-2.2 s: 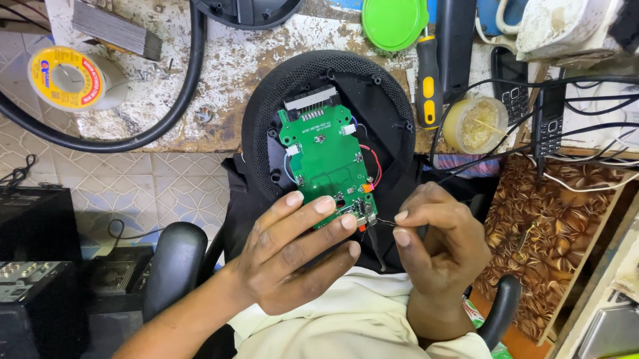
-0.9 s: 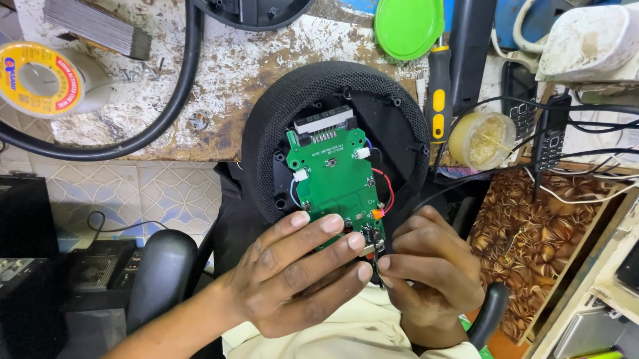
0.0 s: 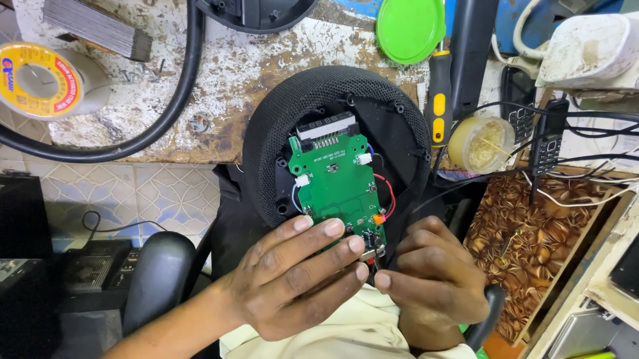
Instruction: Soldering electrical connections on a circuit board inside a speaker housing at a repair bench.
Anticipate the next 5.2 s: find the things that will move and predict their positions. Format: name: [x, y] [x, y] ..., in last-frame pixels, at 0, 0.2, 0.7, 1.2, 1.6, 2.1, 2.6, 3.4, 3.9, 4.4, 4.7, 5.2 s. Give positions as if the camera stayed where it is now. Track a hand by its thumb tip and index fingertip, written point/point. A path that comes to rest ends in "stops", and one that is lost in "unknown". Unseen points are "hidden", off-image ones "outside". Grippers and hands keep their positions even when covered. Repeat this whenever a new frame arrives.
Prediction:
round black speaker housing with green circuit board: [336, 166] [336, 165] [339, 167] [341, 166] [342, 165] [343, 166] [352, 170] [371, 213] [340, 187] [338, 167] stops
black USB cable: [381, 271] [381, 271] [381, 271] [381, 271] [381, 271] [381, 271] [381, 271] [381, 271] [381, 271] [382, 260] stops
left hand: [353, 285]/[366, 274] [353, 283]/[364, 275] [359, 279]/[366, 278] [357, 277]/[368, 278] [358, 279]/[371, 278] [359, 285]/[372, 280] [346, 292]/[360, 286] [354, 298]/[364, 296] [347, 277]/[356, 267] [359, 265]/[368, 248] [350, 267]/[365, 250] [346, 268]/[366, 255]
right hand: [395, 282]/[380, 271] [393, 281]/[382, 276] [394, 276]/[383, 276] [397, 280]/[387, 279] [395, 279]/[384, 277] [391, 285]/[382, 279] [397, 308]/[383, 296] outside [399, 300]/[398, 267] [376, 261]/[384, 267] [377, 261]/[381, 265] [375, 261]/[380, 264]

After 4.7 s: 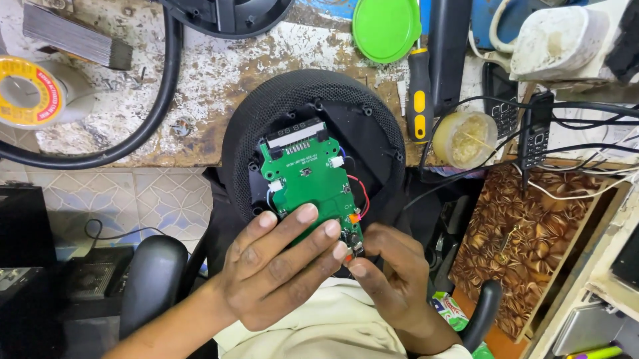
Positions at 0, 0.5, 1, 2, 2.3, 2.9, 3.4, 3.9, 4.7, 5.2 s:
left hand: [327, 268]/[342, 251] [323, 270]/[343, 257] [323, 268]/[343, 258] [322, 269]/[342, 258] [326, 267]/[341, 258] [321, 268]/[342, 257] [322, 272]/[342, 265] [342, 294]/[335, 304] [353, 278]/[356, 287] [354, 278]/[359, 288]
right hand: [355, 262]/[363, 265] [353, 262]/[362, 265] [349, 260]/[357, 265] [347, 262]/[360, 269] [347, 262]/[367, 269] [348, 261]/[376, 270] [350, 262]/[371, 269] [351, 264]/[375, 271] stops

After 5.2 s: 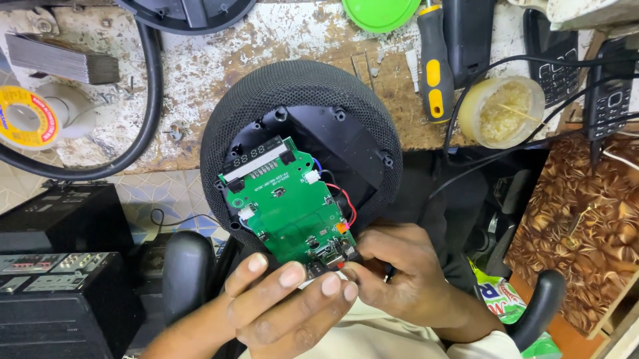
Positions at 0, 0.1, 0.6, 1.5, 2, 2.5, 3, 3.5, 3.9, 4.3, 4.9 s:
left hand: [345, 282]/[349, 295] [339, 289]/[347, 297] [308, 296]/[313, 291] [301, 291]/[309, 296] [329, 276]/[336, 277] [327, 269]/[327, 273] [328, 272]/[328, 273] [327, 271]/[328, 270] [327, 271]/[328, 271] [329, 269]/[335, 275] [328, 271]/[336, 275]
right hand: [346, 267]/[378, 274] [344, 267]/[379, 275] [343, 269]/[377, 276] [342, 267]/[374, 274] [345, 268]/[381, 277] [346, 269]/[378, 275] [335, 288]/[360, 280] [352, 285]/[358, 279] [350, 283]/[353, 281] [347, 276]/[352, 281] [346, 277]/[350, 281]

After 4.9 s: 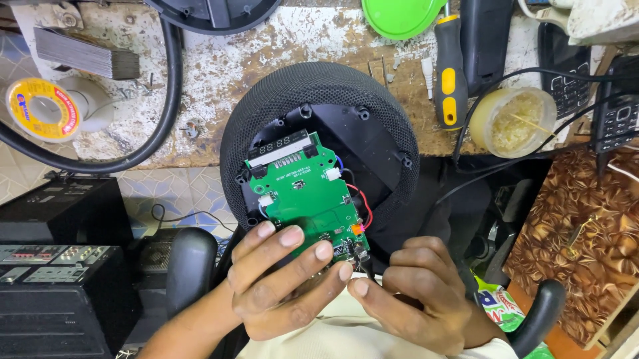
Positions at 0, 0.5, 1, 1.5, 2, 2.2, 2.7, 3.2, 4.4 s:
left hand: [339, 272]/[347, 276] [339, 274]/[348, 276] [335, 274]/[347, 274] [333, 274]/[345, 274] [327, 273]/[336, 276] [324, 274]/[336, 275] [326, 273]/[335, 276] [330, 272]/[337, 275] [327, 277]/[335, 276]
right hand: [356, 279]/[360, 282] [355, 279]/[360, 283] [360, 285]/[364, 286] [360, 291]/[362, 289] [349, 286]/[349, 296] [353, 291]/[349, 298] [353, 296]/[349, 295] [349, 279]/[360, 274] [348, 282]/[356, 276]

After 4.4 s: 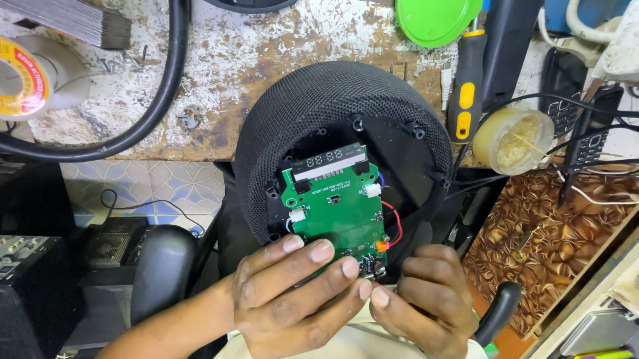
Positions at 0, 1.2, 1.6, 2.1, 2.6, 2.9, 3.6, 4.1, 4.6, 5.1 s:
round black speaker housing with green circuit board: [343, 174] [353, 205] [372, 235] [367, 223] [363, 223] [364, 224] outside [351, 195] [342, 174] [343, 169]
black USB cable: [384, 283] [387, 291] [393, 312] [411, 324] [419, 340] [390, 334] [372, 351] [372, 351] hidden hidden
left hand: [360, 292]/[368, 291] [382, 334]/[378, 300] [397, 305]/[382, 312] [393, 275]/[383, 274] [386, 261]/[377, 272] [386, 265]/[378, 274] outside [383, 305]/[370, 284] [361, 285]/[361, 275] [353, 280]/[360, 278]
right hand: [370, 294]/[383, 288] [394, 300]/[385, 298] [387, 323]/[401, 324] [397, 329]/[410, 338] [415, 351]/[405, 347] [385, 341]/[390, 346] [403, 322]/[429, 315] [416, 300]/[420, 291] [428, 325]/[413, 283] [371, 270]/[394, 265]

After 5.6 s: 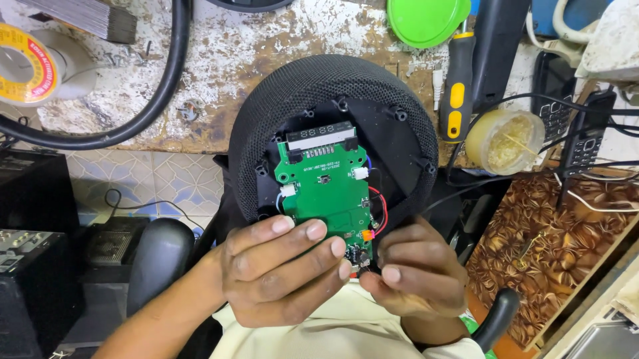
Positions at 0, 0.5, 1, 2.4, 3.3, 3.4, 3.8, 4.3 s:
left hand: [332, 276]/[348, 270] [338, 270]/[349, 268] [336, 272]/[348, 267] [341, 268]/[345, 268] [335, 254]/[345, 267] [337, 255]/[344, 268] [330, 255]/[341, 268] [335, 258]/[340, 267]
right hand: [365, 279]/[395, 273] [368, 260]/[379, 273] [369, 265]/[376, 270] [366, 303]/[390, 273] [368, 277]/[375, 267] [367, 278]/[375, 268] [365, 273]/[370, 268] [358, 264]/[376, 270]

